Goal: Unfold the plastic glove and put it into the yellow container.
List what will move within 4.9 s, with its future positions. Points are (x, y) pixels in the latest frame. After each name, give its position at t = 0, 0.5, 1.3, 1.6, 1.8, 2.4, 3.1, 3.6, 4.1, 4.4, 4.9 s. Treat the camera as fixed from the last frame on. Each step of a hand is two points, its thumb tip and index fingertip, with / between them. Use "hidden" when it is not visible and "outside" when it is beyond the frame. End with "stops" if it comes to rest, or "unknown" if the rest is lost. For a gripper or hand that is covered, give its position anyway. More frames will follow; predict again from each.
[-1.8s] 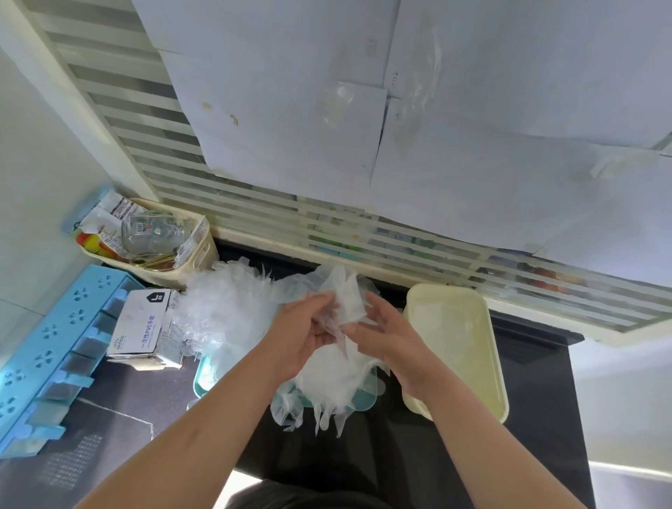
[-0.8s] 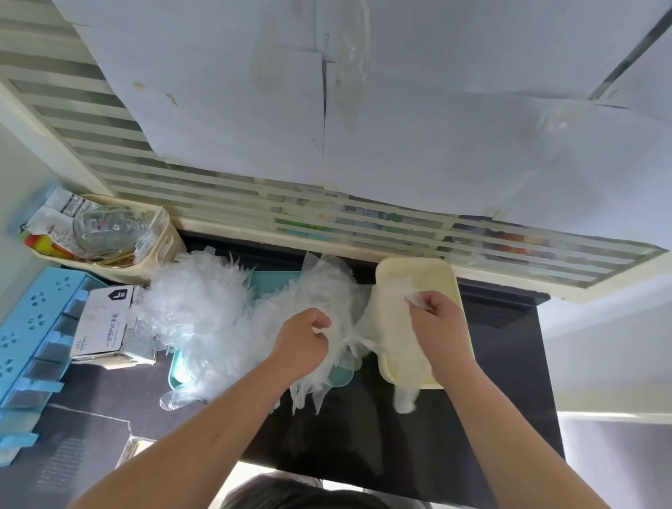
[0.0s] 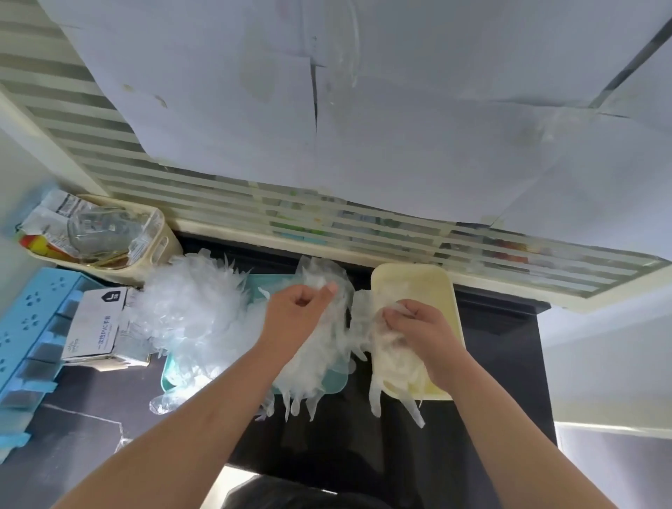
clear plastic glove: (388, 352) (331, 335) (414, 341) (451, 365) (454, 368) (424, 332) (406, 320) (406, 306) (406, 306) (406, 306) hidden
clear plastic glove: hidden hidden hidden hidden hidden hidden hidden (324, 319) (305, 317) (302, 315) (338, 334)
left hand: (332, 287)/(318, 307) (301, 299)/(314, 285) (352, 283)/(364, 277) (425, 318)/(426, 308) (415, 310)/(414, 305) (370, 290)/(376, 280) (337, 331)/(341, 319) (311, 348)/(316, 329) (292, 305)/(290, 299) (301, 313)/(303, 311) (333, 365)/(314, 335)
right hand: (383, 312)/(381, 323) (348, 322)/(330, 295) (447, 327)/(442, 329) (462, 357)/(448, 358) (480, 342)/(465, 343) (435, 292)/(430, 298) (389, 337)/(393, 315) (379, 316)/(364, 306) (321, 306)/(326, 301) (312, 302)/(315, 301) (348, 297)/(361, 299)

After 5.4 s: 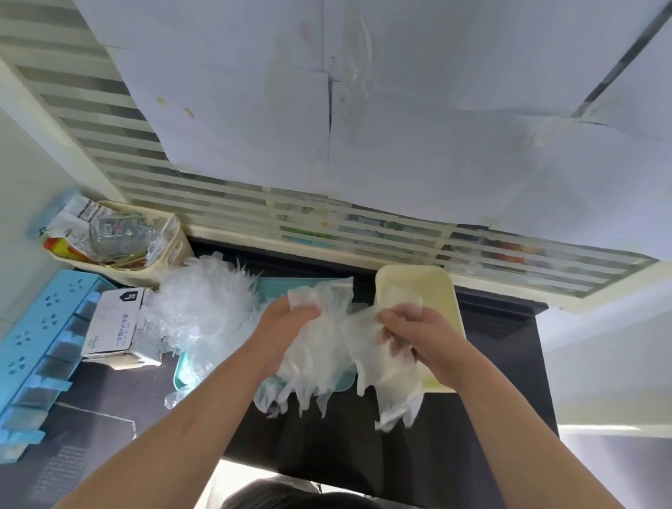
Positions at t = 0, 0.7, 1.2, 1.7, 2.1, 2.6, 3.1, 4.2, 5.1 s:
clear plastic glove: (386, 362) (340, 330) (411, 339) (456, 337) (461, 335) (421, 331) (413, 316) (419, 313) (419, 313)
clear plastic glove: hidden hidden hidden hidden hidden hidden hidden (322, 315) (316, 342)
left hand: (319, 309)/(323, 305) (299, 309)/(305, 307) (386, 313)/(389, 298) (407, 303)/(414, 303) (412, 302)/(395, 279) (365, 297)/(365, 285) (355, 329)/(357, 315) (316, 308)/(296, 296) (311, 328)/(311, 314)
right hand: (383, 313)/(377, 321) (371, 286)/(366, 291) (405, 292)/(400, 296) (489, 283)/(478, 289) (481, 285)/(471, 290) (437, 274)/(451, 249) (391, 340)/(393, 306) (336, 313)/(353, 268) (331, 313)/(333, 309)

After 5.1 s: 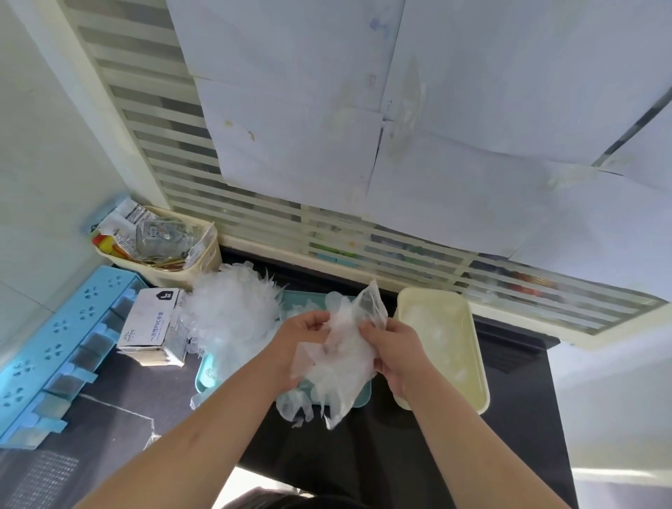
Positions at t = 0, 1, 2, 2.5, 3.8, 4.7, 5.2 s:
clear plastic glove: (344, 352) (355, 323) (346, 304) (354, 315) (487, 341) (466, 343) (452, 333)
left hand: (342, 338)/(341, 324) (367, 314)/(360, 308) (335, 304)/(340, 304) (306, 332)/(308, 322) (422, 310)/(428, 314) (413, 292)/(421, 280) (403, 323)/(410, 318)
right hand: (360, 325)/(361, 323) (365, 297)/(368, 297) (379, 309)/(358, 302) (395, 302)/(381, 291) (524, 316)/(504, 320) (483, 314)/(477, 315) (428, 355)/(426, 323)

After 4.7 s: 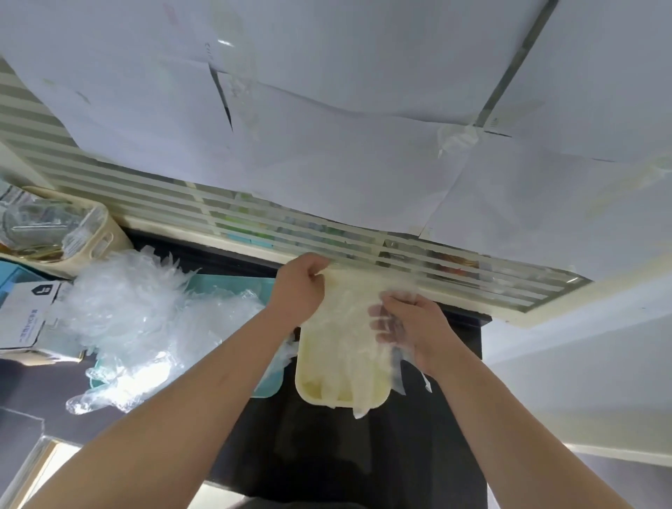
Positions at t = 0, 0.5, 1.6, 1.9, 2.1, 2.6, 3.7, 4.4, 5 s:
clear plastic glove: (355, 336) (349, 322) (321, 325) (321, 325) (321, 325) (321, 325) hidden hidden hidden
clear plastic glove: hidden hidden (234, 328) (210, 322) (229, 330) (224, 318) (240, 355) (273, 375) (275, 369)
left hand: (313, 277)/(325, 263) (300, 312)/(309, 306) (223, 315)/(226, 313) (190, 285)/(207, 301) (215, 322)/(222, 319) (218, 323)/(233, 312) (231, 338)/(242, 328) (251, 349)/(257, 320) (215, 310)/(224, 308)
right hand: (383, 301)/(378, 301) (327, 345)/(333, 309) (270, 326)/(268, 299) (207, 318)/(222, 316) (242, 314)/(244, 316) (232, 332)/(243, 328) (233, 331)/(240, 331) (291, 319)/(285, 319) (276, 326)/(260, 331)

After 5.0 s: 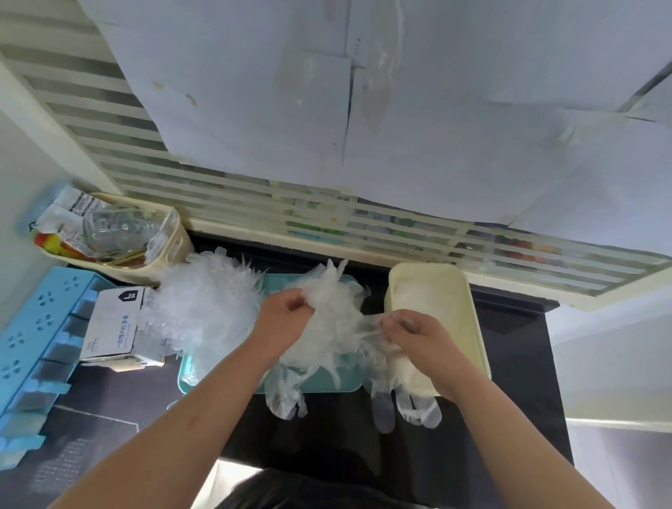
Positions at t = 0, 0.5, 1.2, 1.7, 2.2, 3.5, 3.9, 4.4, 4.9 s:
clear plastic glove: (388, 362) (319, 331) (322, 330) (295, 308) (335, 328) (481, 356) (493, 369) (454, 335) (447, 321)
left hand: (308, 308)/(316, 305) (309, 297)/(324, 305) (292, 305)/(296, 300) (263, 282)/(280, 266) (322, 314)/(330, 305) (429, 298)/(428, 295) (420, 303)/(434, 298) (399, 280)/(405, 268) (401, 312)/(406, 302)
right hand: (384, 320)/(372, 326) (343, 311)/(333, 317) (369, 308)/(366, 324) (340, 303)/(330, 307) (378, 298)/(359, 295) (495, 321)/(478, 331) (518, 315)/(495, 318) (462, 285)/(455, 287) (428, 330)/(429, 292)

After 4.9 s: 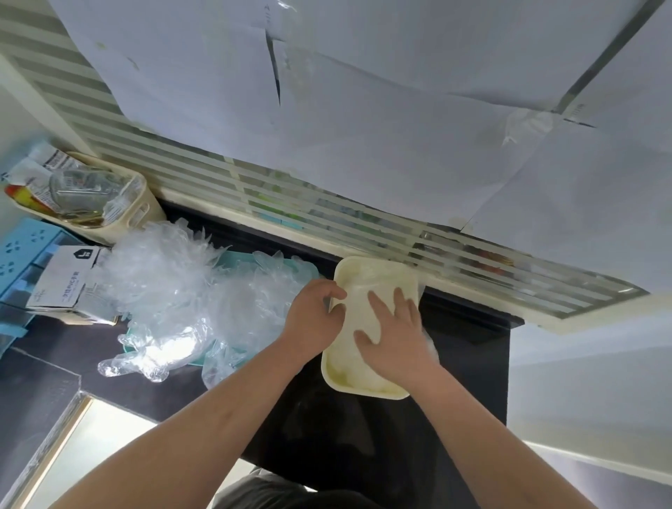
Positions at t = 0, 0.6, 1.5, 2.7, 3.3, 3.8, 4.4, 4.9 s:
clear plastic glove: (376, 320) (364, 314) (346, 306) (346, 306) (346, 306) hidden hidden hidden
clear plastic glove: hidden hidden (247, 274) (288, 364) (242, 312) (262, 311) (281, 343) (364, 392)
left hand: (337, 306)/(344, 296) (278, 341)/(285, 322) (233, 292)/(236, 293) (256, 302)/(264, 295) (244, 288)/(264, 276) (266, 309)/(275, 303) (270, 273)/(273, 268) (384, 302)/(391, 295)
right hand: (359, 327)/(372, 289) (356, 337)/(364, 301) (251, 271)/(246, 286) (304, 325)/(295, 336) (260, 304)/(250, 305) (298, 294)/(288, 291) (308, 324)/(301, 338) (386, 365)/(374, 369)

